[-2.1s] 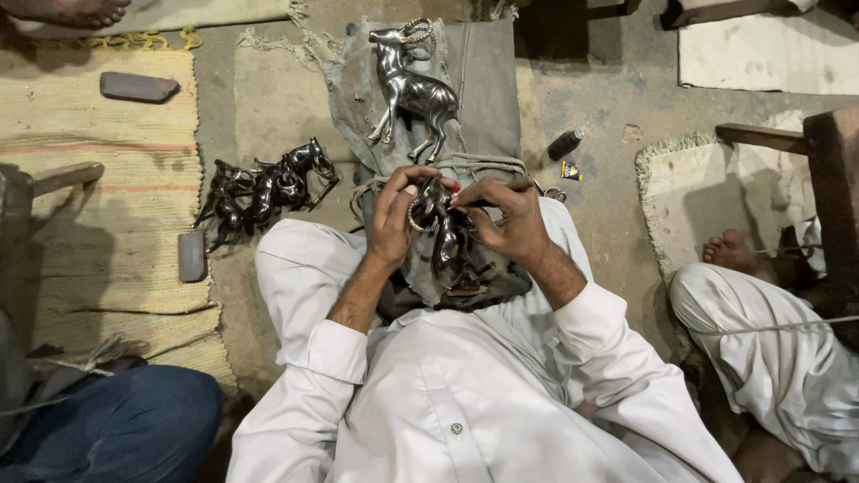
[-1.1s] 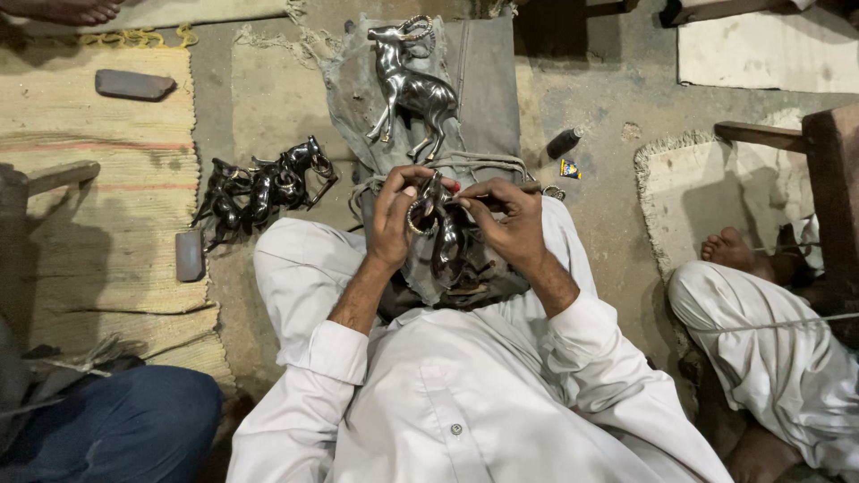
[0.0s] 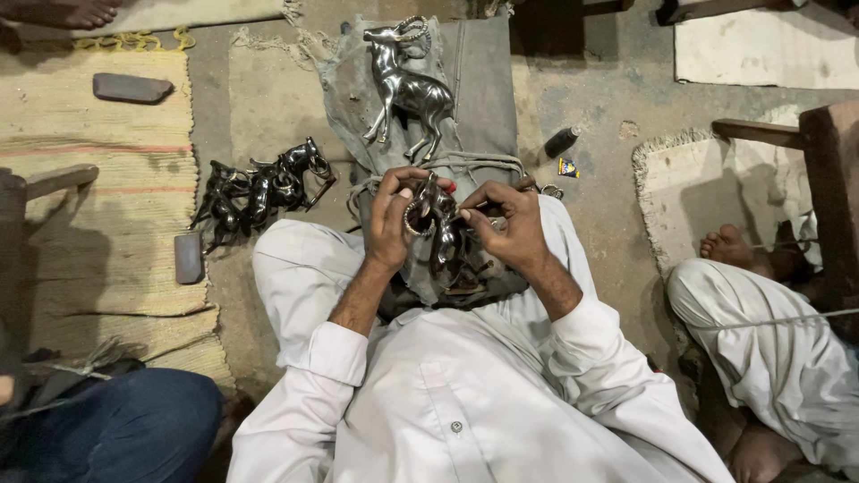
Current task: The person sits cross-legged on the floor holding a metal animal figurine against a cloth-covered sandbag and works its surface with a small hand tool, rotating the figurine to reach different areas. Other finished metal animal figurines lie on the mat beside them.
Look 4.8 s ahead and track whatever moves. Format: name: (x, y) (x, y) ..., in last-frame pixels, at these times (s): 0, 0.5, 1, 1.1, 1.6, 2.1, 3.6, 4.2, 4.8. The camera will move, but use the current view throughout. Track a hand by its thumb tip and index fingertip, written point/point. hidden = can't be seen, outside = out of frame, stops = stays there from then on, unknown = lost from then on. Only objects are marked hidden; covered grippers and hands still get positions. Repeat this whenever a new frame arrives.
dark metal antelope figurine: (444, 232) (450, 240) (452, 234) (452, 234) (452, 239) (452, 242) (470, 240) (468, 239) (459, 238)
thin pen-like hand tool: (494, 201) (504, 223) (508, 221) (508, 225) (507, 232) (508, 231) (530, 222) (526, 231) (511, 222)
left hand: (406, 193)/(424, 174) (412, 220)/(429, 199) (421, 214)/(432, 189) (420, 208)/(432, 189) (423, 222)/(434, 203) (425, 221)/(438, 205) (448, 198)/(461, 181) (447, 199)/(459, 183) (425, 209)/(430, 188)
right hand: (467, 211)/(467, 208) (472, 229)/(474, 224) (475, 226)/(476, 222) (475, 230)/(476, 225) (474, 235)/(476, 229) (475, 236)/(475, 229) (493, 227)/(496, 224) (492, 236)/(494, 233) (479, 224)/(481, 219)

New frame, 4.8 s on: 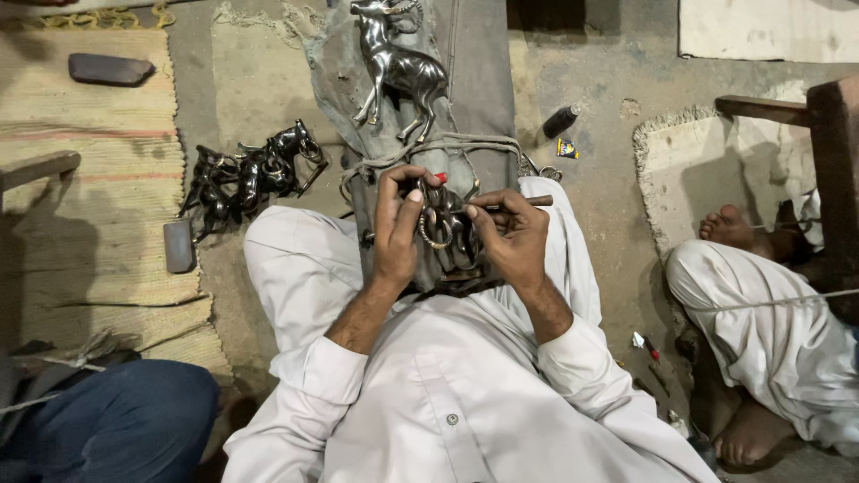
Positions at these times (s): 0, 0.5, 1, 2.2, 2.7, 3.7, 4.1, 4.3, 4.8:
dark metal antelope figurine: (452, 224) (453, 225) (453, 226) (454, 227) (459, 226) (480, 229) (467, 218) (469, 211) (458, 227)
thin pen-like hand tool: (506, 205) (508, 204) (509, 202) (518, 219) (522, 223) (520, 220) (569, 211) (530, 219) (486, 221)
left hand: (416, 194)/(421, 172) (421, 195)/(427, 173) (421, 195)/(427, 175) (425, 188)/(432, 168) (431, 185)/(440, 165) (479, 222)/(471, 200) (444, 228)/(440, 228) (459, 245)/(448, 239) (452, 261)/(456, 199)
right hand: (473, 208)/(475, 203) (475, 209)/(476, 203) (475, 212)/(477, 210) (482, 222)/(483, 220) (485, 226)/(486, 221) (483, 246)/(498, 194) (519, 205)/(533, 199) (506, 205)/(503, 210) (454, 229)/(462, 235)

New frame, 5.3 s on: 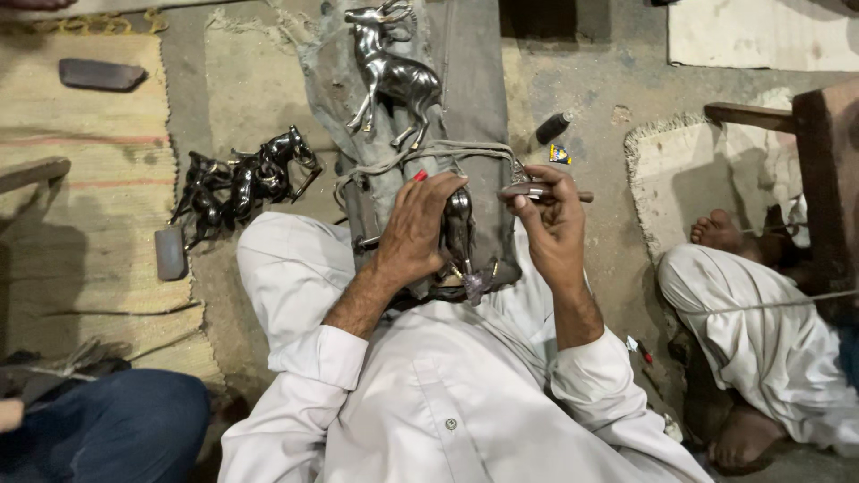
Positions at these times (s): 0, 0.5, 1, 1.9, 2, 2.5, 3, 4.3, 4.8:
dark metal antelope figurine: (456, 228) (464, 245) (469, 257) (469, 262) stops
thin pen-like hand tool: (548, 193) (528, 211) (525, 218) (524, 247) (524, 250) (523, 258) (526, 226) (521, 241) (521, 248)
left hand: (446, 238)/(461, 177) (458, 250)/(468, 193) (463, 263)/(473, 211) (462, 270)/(471, 216) (461, 271)/(471, 217) (465, 269)/(471, 216) (465, 271)/(475, 217) (468, 270)/(469, 218) (464, 273)/(468, 220)
right hand: (517, 196)/(528, 166) (491, 215)/(493, 203) (490, 225)/(489, 219) (491, 253)/(491, 248) (493, 256)/(490, 252) (499, 270)/(493, 265) (498, 227)/(497, 222) (493, 247)/(494, 243) (495, 251)/(495, 248)

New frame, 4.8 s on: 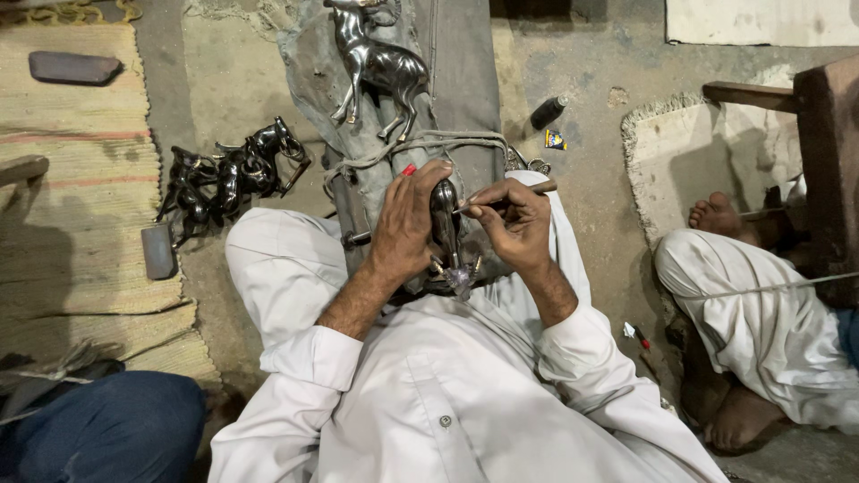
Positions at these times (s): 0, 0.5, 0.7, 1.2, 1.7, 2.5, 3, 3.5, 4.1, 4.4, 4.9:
dark metal antelope figurine: (444, 220) (443, 218) (442, 219) (439, 218) (440, 226) (436, 228) (434, 229) (433, 230) (434, 223) (443, 213) (468, 217)
thin pen-like hand tool: (506, 200) (506, 203) (507, 208) (502, 208) (499, 184) (498, 204) (495, 212) (496, 218) (494, 215) (509, 184) (503, 163)
right hand: (477, 205)/(477, 202) (475, 212)/(476, 210) (474, 216)/(475, 214) (470, 220)/(474, 219) (470, 186)/(471, 182) (468, 209)/(470, 205) (464, 217)/(466, 215) (465, 224)/(469, 225) (467, 227)/(468, 228) (479, 186)/(483, 177) (477, 175)/(496, 137)

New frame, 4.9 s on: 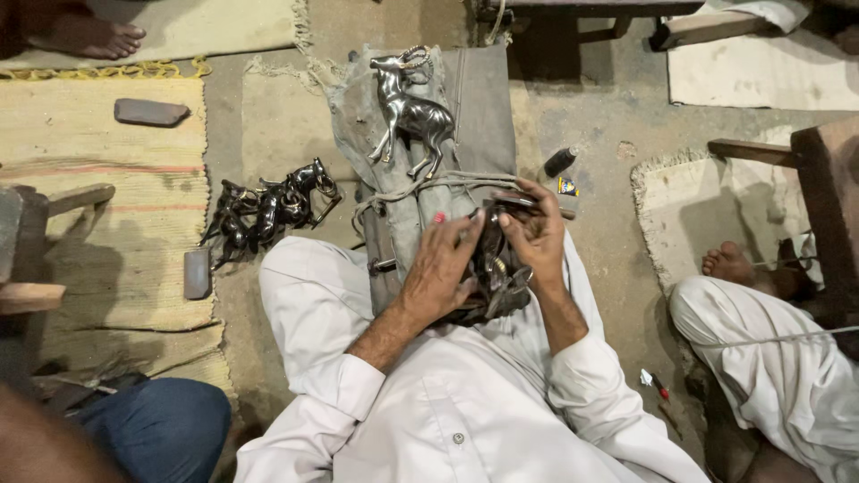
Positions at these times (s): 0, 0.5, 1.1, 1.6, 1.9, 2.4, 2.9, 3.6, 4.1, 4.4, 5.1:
dark metal antelope figurine: (491, 255) (474, 227) (468, 230) (470, 233) stops
thin pen-like hand tool: (526, 204) (546, 251) (536, 232) (524, 219) (524, 221) (523, 231) (525, 235) (531, 251) (531, 257) (535, 242) (525, 223)
left hand: (472, 281)/(479, 212) (470, 212)/(462, 161) (465, 201)/(466, 175) (462, 203)/(461, 181) (464, 205)/(462, 183) stops
right hand: (501, 214)/(519, 179) (510, 254)/(535, 227) (505, 234)/(506, 225) (491, 228)/(493, 223) (489, 228)/(492, 225) (492, 239)/(492, 234) (494, 246)/(493, 241) (508, 263)/(499, 258) (507, 270)/(500, 269) (501, 250)/(501, 247) (493, 231)/(494, 227)

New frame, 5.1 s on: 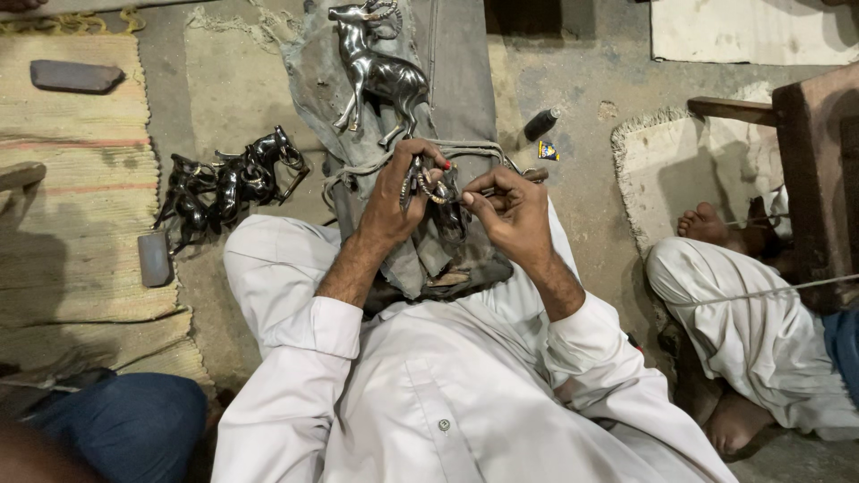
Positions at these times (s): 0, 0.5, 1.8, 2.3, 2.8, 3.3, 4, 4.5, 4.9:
dark metal antelope figurine: (446, 207) (444, 206) (443, 209) (442, 206) (439, 199) (424, 216) (414, 206) stops
thin pen-like hand tool: (502, 186) (502, 196) (506, 211) (505, 218) (498, 199) (475, 189) (491, 190) (483, 177) (482, 182)
left hand: (438, 171)/(434, 152) (431, 173)/(429, 152) (434, 174)/(428, 154) (431, 174)/(429, 153) (430, 168)/(424, 149) (430, 267)/(409, 214) (410, 276)/(419, 242) (407, 268)/(424, 241) (410, 262)/(426, 242)
right hand: (469, 196)/(470, 193) (470, 207)/(470, 205) (487, 231)/(477, 228) (488, 239)/(477, 234) (442, 239)/(475, 175) (449, 237)/(444, 176) (459, 197)/(459, 185) (449, 187)/(449, 177) (450, 191)/(450, 181)

